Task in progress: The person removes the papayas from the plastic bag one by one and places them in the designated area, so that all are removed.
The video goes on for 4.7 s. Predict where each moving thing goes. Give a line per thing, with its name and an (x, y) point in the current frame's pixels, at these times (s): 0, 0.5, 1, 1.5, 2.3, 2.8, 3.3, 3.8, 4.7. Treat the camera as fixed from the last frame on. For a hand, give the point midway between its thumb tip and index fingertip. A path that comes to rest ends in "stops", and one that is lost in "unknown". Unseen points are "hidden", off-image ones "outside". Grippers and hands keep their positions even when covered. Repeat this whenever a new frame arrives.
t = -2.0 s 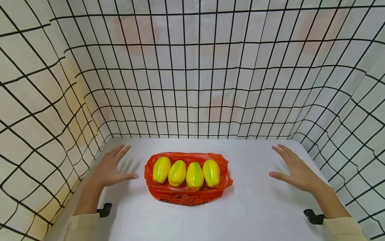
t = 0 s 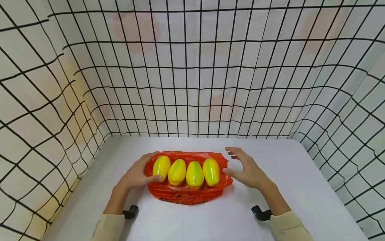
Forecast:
yellow papaya: (211, 172) (211, 172) (211, 172) (211, 172) (217, 165) (229, 163) (238, 164) (241, 169) (238, 174)
right hand: (227, 160) (216, 165) (213, 168) (211, 170) (220, 162) (231, 160) (241, 161) (244, 166) (240, 172)

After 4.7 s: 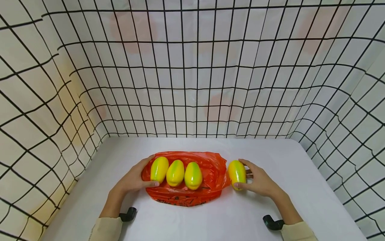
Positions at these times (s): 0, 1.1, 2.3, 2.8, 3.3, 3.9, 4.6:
right hand: (239, 172) (240, 170) (242, 165) (239, 159) (231, 158) (218, 160) (205, 164)

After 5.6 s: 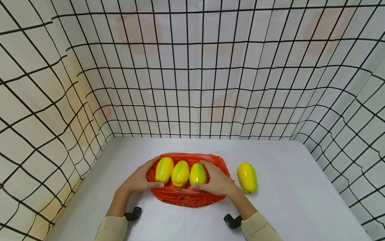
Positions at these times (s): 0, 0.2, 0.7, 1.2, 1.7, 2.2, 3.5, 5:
yellow-green papaya: (198, 175) (198, 175) (199, 175) (202, 174) (204, 173) (209, 170) (236, 164) (263, 167)
right hand: (199, 173) (198, 174) (198, 174) (201, 173) (203, 171) (208, 168) (238, 160) (264, 161)

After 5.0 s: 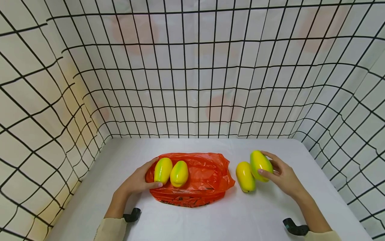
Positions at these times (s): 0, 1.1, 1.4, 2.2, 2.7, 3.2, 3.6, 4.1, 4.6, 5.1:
yellow-green papaya: (261, 166) (266, 174) (265, 176) stops
right hand: (262, 160) (266, 167) (265, 169) (264, 171) (264, 172) (264, 172) (266, 171) (269, 166) (266, 160) (259, 157)

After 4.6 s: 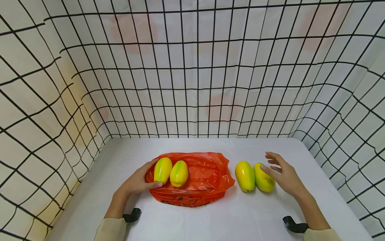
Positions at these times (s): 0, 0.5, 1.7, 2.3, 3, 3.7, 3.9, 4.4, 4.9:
right hand: (266, 159) (258, 157) (229, 157) (217, 158) (208, 159) (195, 163) (193, 164) (186, 166) (182, 167)

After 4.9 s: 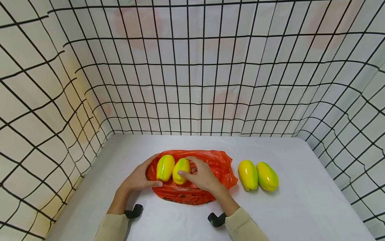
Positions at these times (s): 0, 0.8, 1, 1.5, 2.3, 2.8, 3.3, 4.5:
yellow papaya with green streak: (181, 171) (182, 171) (183, 171) (186, 169) (193, 167) (197, 167) (202, 165) (226, 160)
right hand: (185, 165) (182, 167) (183, 168) (186, 166) (195, 164) (199, 163) (205, 161) (229, 158)

